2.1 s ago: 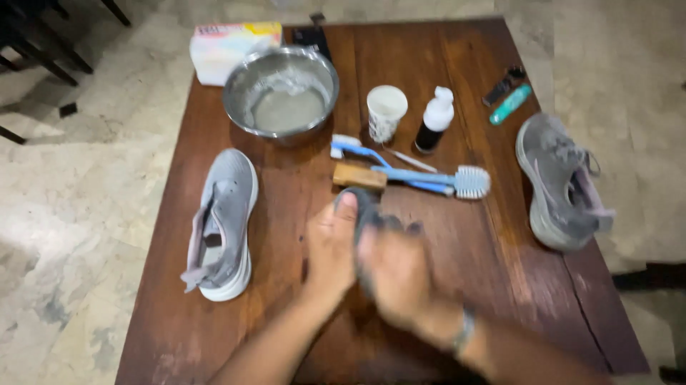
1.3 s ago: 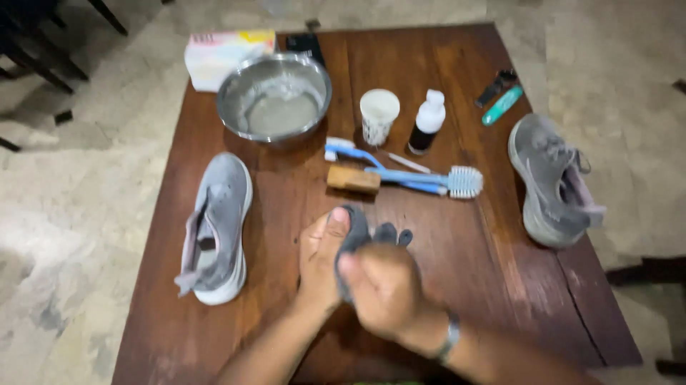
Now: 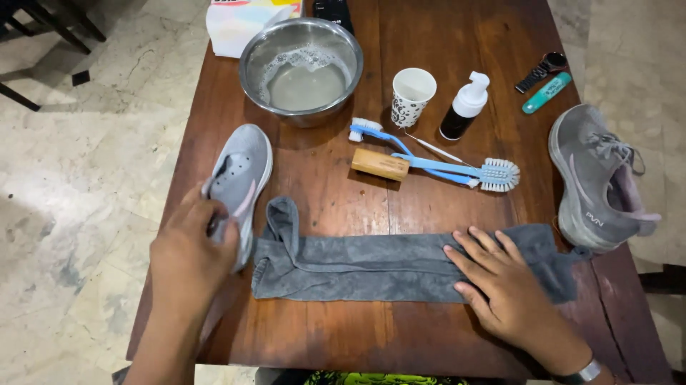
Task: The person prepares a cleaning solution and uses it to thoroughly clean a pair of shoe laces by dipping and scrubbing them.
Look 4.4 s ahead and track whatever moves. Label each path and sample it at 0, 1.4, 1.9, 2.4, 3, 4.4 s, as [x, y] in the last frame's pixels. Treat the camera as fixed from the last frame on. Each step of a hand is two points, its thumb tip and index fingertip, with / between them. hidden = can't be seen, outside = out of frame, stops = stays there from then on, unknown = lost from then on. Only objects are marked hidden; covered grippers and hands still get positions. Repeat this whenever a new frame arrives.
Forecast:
gray towel: [407, 267] [403, 269] [407, 270] [405, 268] [402, 269] [391, 272]
gray sneaker without laces: [234, 195] [218, 178] stops
left hand: [228, 223]/[222, 218] [276, 295]/[266, 273] [255, 291]/[261, 272] [271, 300]/[255, 260] [261, 310]/[255, 288] [310, 285]/[354, 255]
right hand: [458, 284]/[444, 249] [504, 290]/[499, 273] outside/[425, 348] unknown

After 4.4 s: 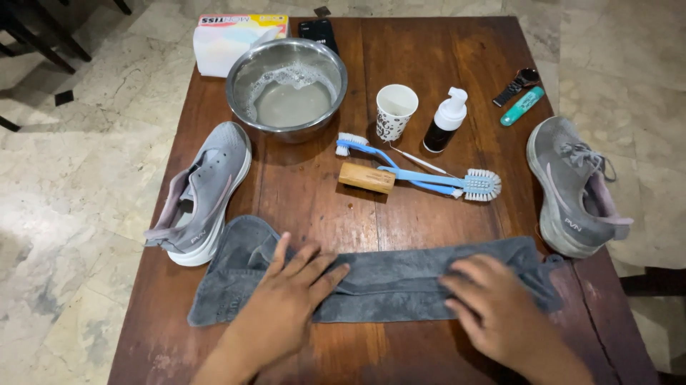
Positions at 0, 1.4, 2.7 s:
gray towel: [381, 284] [376, 295] [370, 294]
left hand: [300, 300]/[343, 268] [340, 338]/[347, 302] [338, 288]/[328, 287]
right hand: [454, 300]/[445, 279] [426, 330]/[404, 300] [412, 322]/[411, 309]

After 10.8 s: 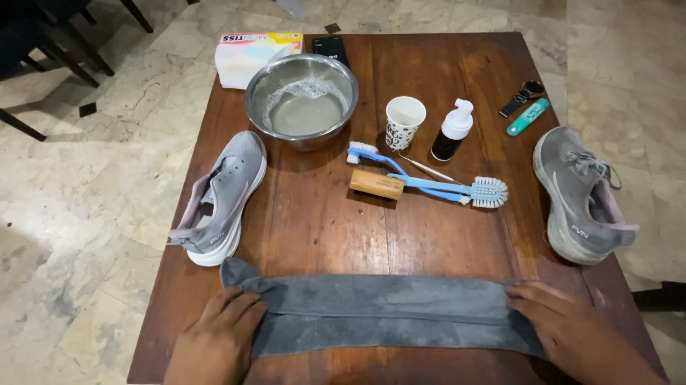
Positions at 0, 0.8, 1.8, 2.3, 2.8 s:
gray towel: [386, 312] [396, 305] [387, 282] [388, 261] [391, 265]
left hand: [244, 321]/[265, 305] [284, 288]/[282, 287] [316, 267]/[310, 228] [311, 262]/[316, 233] [285, 290]/[280, 290]
right hand: [542, 322]/[510, 308] [507, 259]/[493, 250] [486, 250]/[484, 230] [490, 244]/[487, 227] [525, 283]/[524, 279]

